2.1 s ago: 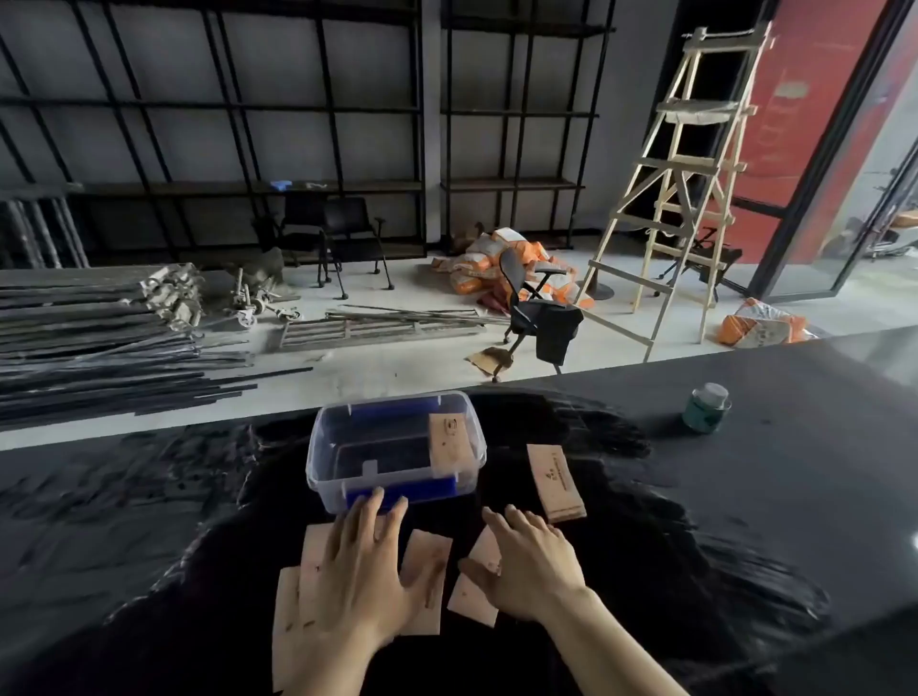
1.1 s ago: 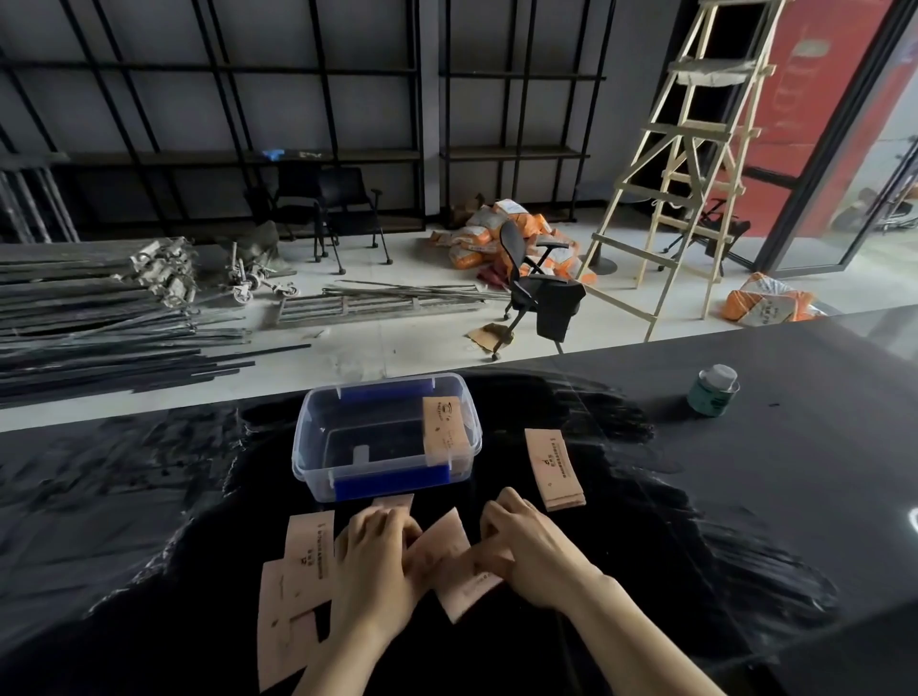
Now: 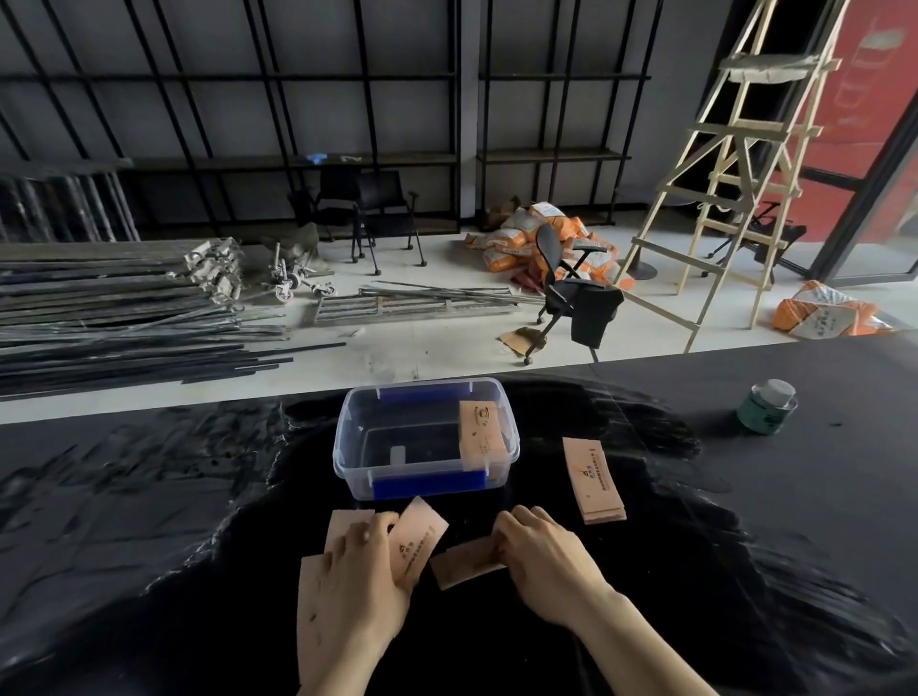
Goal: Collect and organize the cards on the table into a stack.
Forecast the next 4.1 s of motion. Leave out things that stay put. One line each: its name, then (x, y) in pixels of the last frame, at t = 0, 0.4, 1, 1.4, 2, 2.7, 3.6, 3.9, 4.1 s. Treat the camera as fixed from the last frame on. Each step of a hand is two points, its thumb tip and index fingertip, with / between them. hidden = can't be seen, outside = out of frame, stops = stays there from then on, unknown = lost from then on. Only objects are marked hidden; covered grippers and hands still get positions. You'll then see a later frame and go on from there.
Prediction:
stack of tan cards: (470, 561) (466, 553) (447, 553) (447, 553) (438, 548) (423, 552) (428, 546) (442, 545) (480, 530)
tan printed card: (344, 534) (344, 534) (365, 524) (374, 541) hidden hidden hidden hidden hidden
tan printed card: (311, 619) (311, 619) hidden hidden hidden (348, 559) hidden hidden hidden
left hand: (417, 562)/(400, 507) (422, 558)/(460, 521) (373, 540)/(370, 501) (372, 554)/(371, 537) (362, 543)/(344, 514) (339, 571)/(352, 516) (413, 567)/(426, 515) (441, 551)/(450, 520) (497, 546)/(480, 523)
right hand: (507, 551)/(498, 536) (499, 551)/(477, 497) (481, 544)/(469, 515) (482, 546)/(471, 518) (471, 540)/(459, 516) (456, 540)/(445, 519) (450, 538)/(446, 519) (455, 542)/(450, 516) (488, 534)/(487, 496)

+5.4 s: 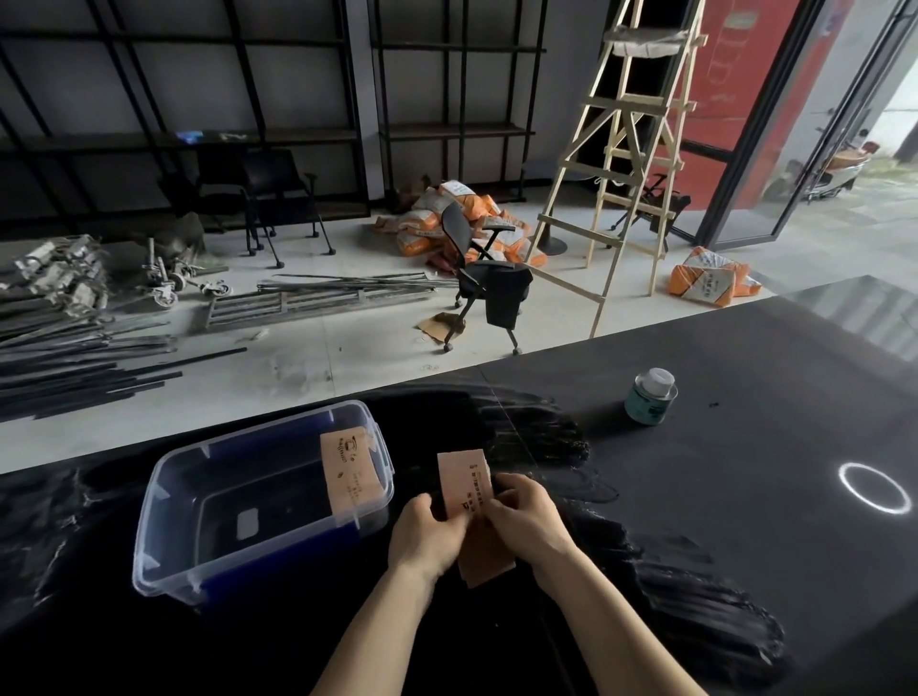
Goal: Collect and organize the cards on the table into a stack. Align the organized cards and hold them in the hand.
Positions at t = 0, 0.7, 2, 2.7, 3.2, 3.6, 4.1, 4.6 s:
stack of tan cards: (475, 517) (291, 599) (251, 649) (249, 646) (244, 668) (237, 691) (237, 686) (243, 675)
left hand: (465, 506)/(431, 495) (300, 633)/(274, 578) (193, 598)/(238, 594) (220, 616)/(282, 628) outside/(231, 646) outside/(233, 639) (156, 661)/(190, 636) (157, 657)/(192, 637)
right hand: (477, 508)/(475, 490) (333, 603)/(330, 554) (307, 585)/(245, 617) unknown

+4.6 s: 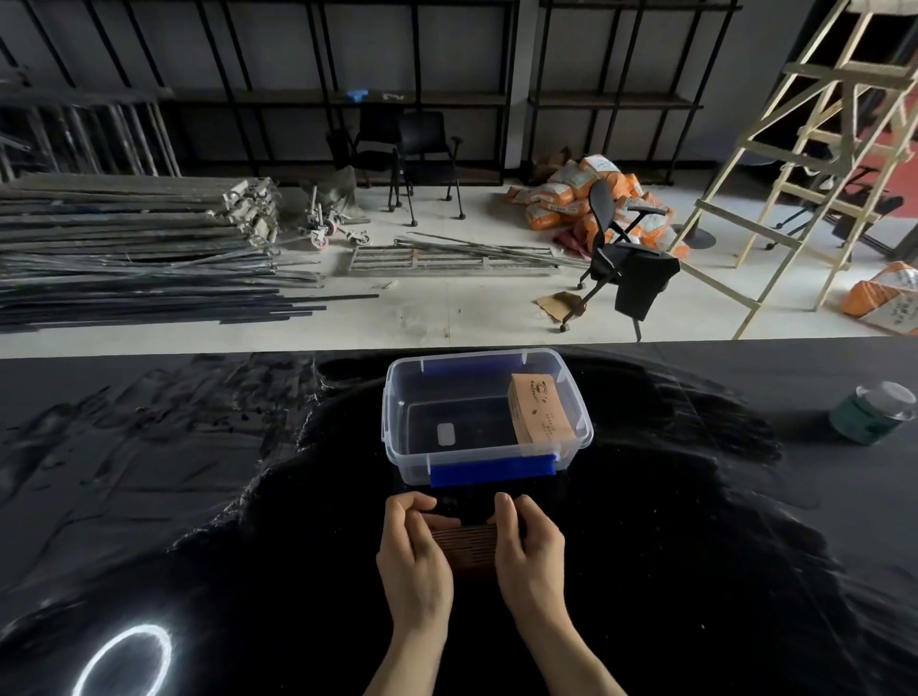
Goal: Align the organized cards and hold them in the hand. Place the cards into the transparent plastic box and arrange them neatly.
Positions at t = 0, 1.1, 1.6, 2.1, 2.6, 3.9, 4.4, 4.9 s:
clear plastic box with blue latches: (486, 416) (486, 416) (486, 416) (488, 418) (488, 421) (519, 484) stops
stack of tan cards: (468, 548) (485, 530) (459, 501) (445, 480) (442, 452) (504, 488) (516, 490) (524, 489)
left hand: (406, 512)/(431, 505) (480, 555)/(481, 500) (466, 494)/(454, 482) (444, 481)/(440, 465) (444, 444)/(434, 437) (504, 495)/(442, 450) (521, 484)/(496, 470) (532, 487)/(509, 462)
right hand: (504, 496)/(496, 531) (509, 483)/(505, 492) (473, 500)/(475, 473) (487, 469)/(497, 436) (511, 491)/(509, 437) (633, 492)/(645, 455) (601, 511)/(632, 458) (592, 518)/(633, 456)

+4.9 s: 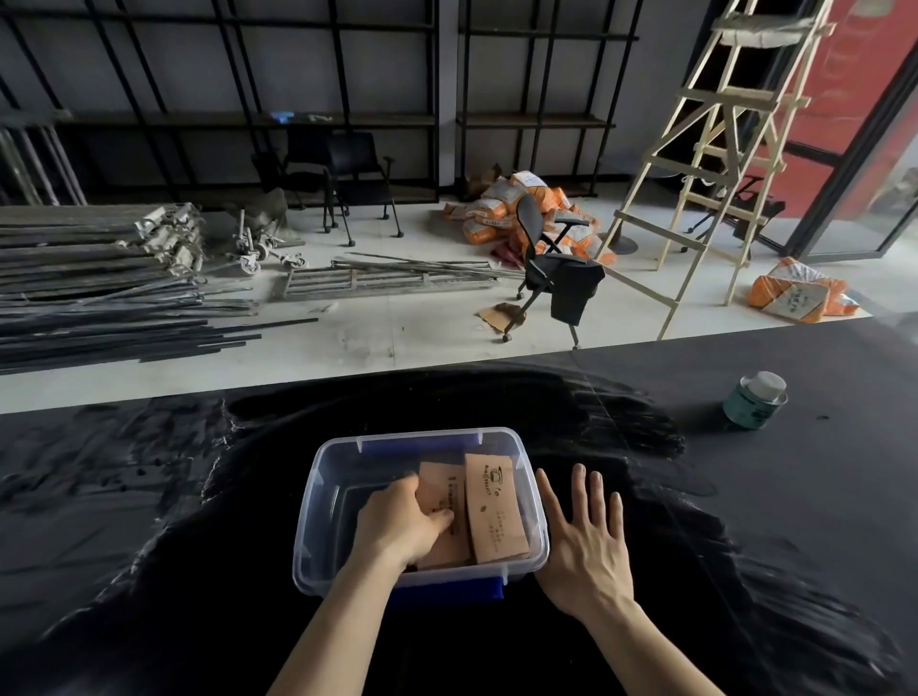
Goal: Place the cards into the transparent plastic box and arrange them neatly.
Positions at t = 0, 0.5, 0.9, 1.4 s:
stack of tan cards: (443, 514) (439, 514) (425, 520) (424, 521)
left hand: (450, 511)/(428, 488) (448, 515)/(425, 496) (434, 522)/(409, 496) (439, 520)/(415, 501)
right hand: (514, 533)/(549, 466) (518, 529)/(548, 467) (530, 514)/(547, 467) (529, 518)/(548, 467)

